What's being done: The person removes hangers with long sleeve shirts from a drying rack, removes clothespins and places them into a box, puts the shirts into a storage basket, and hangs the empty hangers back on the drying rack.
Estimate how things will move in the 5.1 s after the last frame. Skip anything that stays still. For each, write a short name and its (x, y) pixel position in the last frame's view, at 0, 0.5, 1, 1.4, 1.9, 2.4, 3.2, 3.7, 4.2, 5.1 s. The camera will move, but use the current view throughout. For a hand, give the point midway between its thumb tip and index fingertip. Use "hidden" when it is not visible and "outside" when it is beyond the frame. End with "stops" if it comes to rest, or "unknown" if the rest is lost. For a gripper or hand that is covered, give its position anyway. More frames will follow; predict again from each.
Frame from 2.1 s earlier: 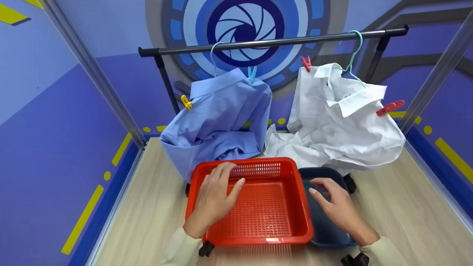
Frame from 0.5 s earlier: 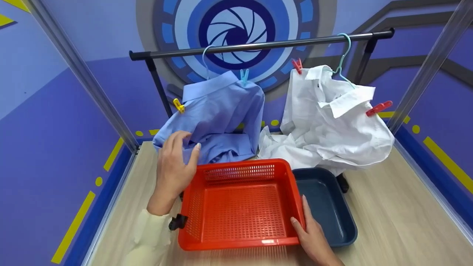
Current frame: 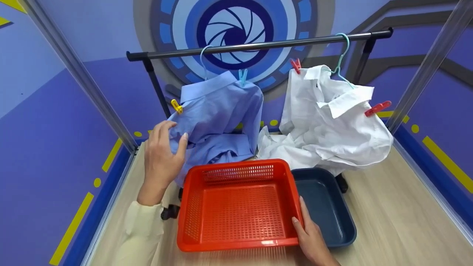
light blue long sleeve shirt: (211, 124) (211, 124) (211, 124) (214, 125) (218, 123) (217, 123) (212, 116) (217, 121) (224, 125) (235, 135)
light blue clothes hanger: (206, 76) (206, 76) (206, 76) (207, 76) (208, 76) (206, 74) (198, 64) (203, 72) (211, 81) (226, 102)
light blue clothespin: (242, 76) (242, 76) (242, 76) (242, 75) (240, 73) (238, 71) (231, 60) (240, 62) (252, 71) (270, 96)
yellow clothespin: (177, 106) (177, 106) (177, 106) (179, 109) (184, 111) (182, 109) (174, 104) (176, 113) (180, 123) (190, 140)
left hand: (185, 133) (179, 123) (179, 120) (181, 124) (186, 134) (184, 131) (178, 127) (180, 132) (182, 144) (189, 162)

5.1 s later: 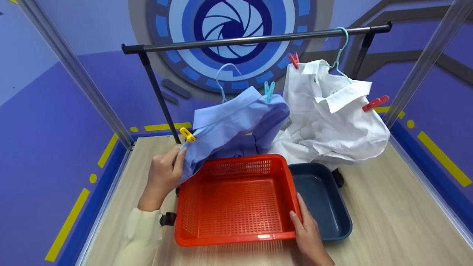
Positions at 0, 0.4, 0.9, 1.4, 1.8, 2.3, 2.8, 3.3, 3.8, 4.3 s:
light blue long sleeve shirt: (233, 129) (236, 135) (236, 144) (235, 153) (234, 159) (232, 163) (231, 166) (229, 169) stops
light blue clothes hanger: (224, 97) (230, 105) (237, 117) (240, 127) (240, 133) (236, 139) (234, 143) (233, 147) (229, 152) (237, 156)
light blue clothespin: (269, 91) (274, 100) (281, 117) (283, 132) (283, 144) (280, 152) (277, 159) (274, 167) (268, 173) (273, 172)
yellow clothespin: (188, 135) (193, 141) (199, 149) (200, 156) (198, 161) (193, 167) (188, 171) (186, 174) (182, 179) (189, 181)
left hand: (187, 157) (191, 162) (196, 171) (196, 178) (194, 183) (189, 188) (183, 193) (179, 196) (174, 201) (181, 202)

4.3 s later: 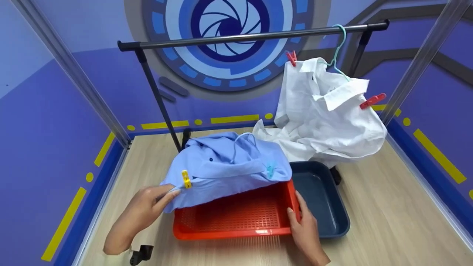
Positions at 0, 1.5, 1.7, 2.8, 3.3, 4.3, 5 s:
light blue clothes hanger: (235, 154) (250, 169) (250, 169) (247, 164) stops
light blue clothespin: (271, 170) (274, 174) (273, 174) (275, 176) (275, 177) stops
yellow clothespin: (186, 180) (195, 186) stops
left hand: (179, 200) (189, 199) stops
right hand: (295, 201) (286, 175) (282, 175) (283, 178) (284, 182) stops

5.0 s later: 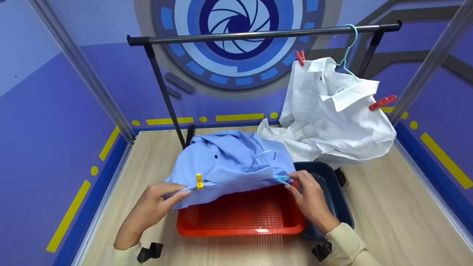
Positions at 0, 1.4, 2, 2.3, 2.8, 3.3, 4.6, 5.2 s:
light blue clothespin: (282, 179) (281, 182) (285, 180) (289, 180) (296, 179) (305, 175) (305, 178) (305, 179)
right hand: (289, 184) (291, 187) (294, 187) (297, 186) (303, 185) (311, 180) stops

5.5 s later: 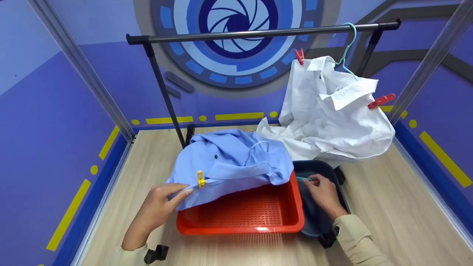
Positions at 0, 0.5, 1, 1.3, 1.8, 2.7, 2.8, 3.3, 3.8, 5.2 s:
light blue long sleeve shirt: (230, 165) (230, 164) (230, 164) (230, 164) (230, 164) (230, 163) (230, 163) (228, 159) (229, 159) (226, 154)
light blue clothes hanger: (248, 157) (249, 157) (249, 157) (249, 157) (249, 156) (242, 149) (239, 148) (223, 133) (238, 136) (283, 150)
yellow clothespin: (201, 180) (201, 179) (202, 180) (201, 181) (202, 179) (198, 175) (197, 174) (187, 166) (198, 166) (248, 165)
left hand: (195, 194) (196, 194) (197, 194) (197, 195) (197, 195) (194, 192) (193, 191) (184, 184) (194, 183) (237, 175)
right hand: (308, 181) (306, 185) (307, 185) (307, 185) (310, 184) (313, 185) (313, 185) (314, 186) (313, 180) (271, 172)

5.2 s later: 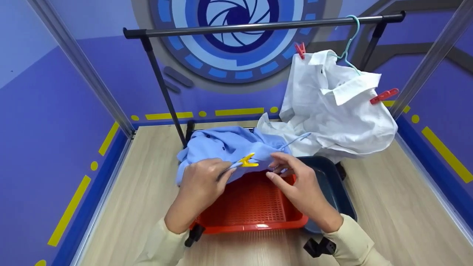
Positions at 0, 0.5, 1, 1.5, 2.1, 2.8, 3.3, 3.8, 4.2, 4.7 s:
light blue clothes hanger: (284, 146) (292, 152) (294, 154) (298, 156) (296, 155) (287, 150) (282, 148) (278, 146) stops
yellow clothespin: (248, 161) (256, 165) (257, 167) (258, 167) (257, 168) (264, 166) (272, 164) (279, 164) (285, 163) (293, 164)
left hand: (237, 171) (244, 174) (242, 174) (235, 176) (232, 180) (229, 178) (225, 178) (221, 178) stops
right hand: (272, 168) (262, 168) (264, 170) (266, 170) (267, 173) (274, 169) (281, 168) (289, 169) (294, 168) (302, 168)

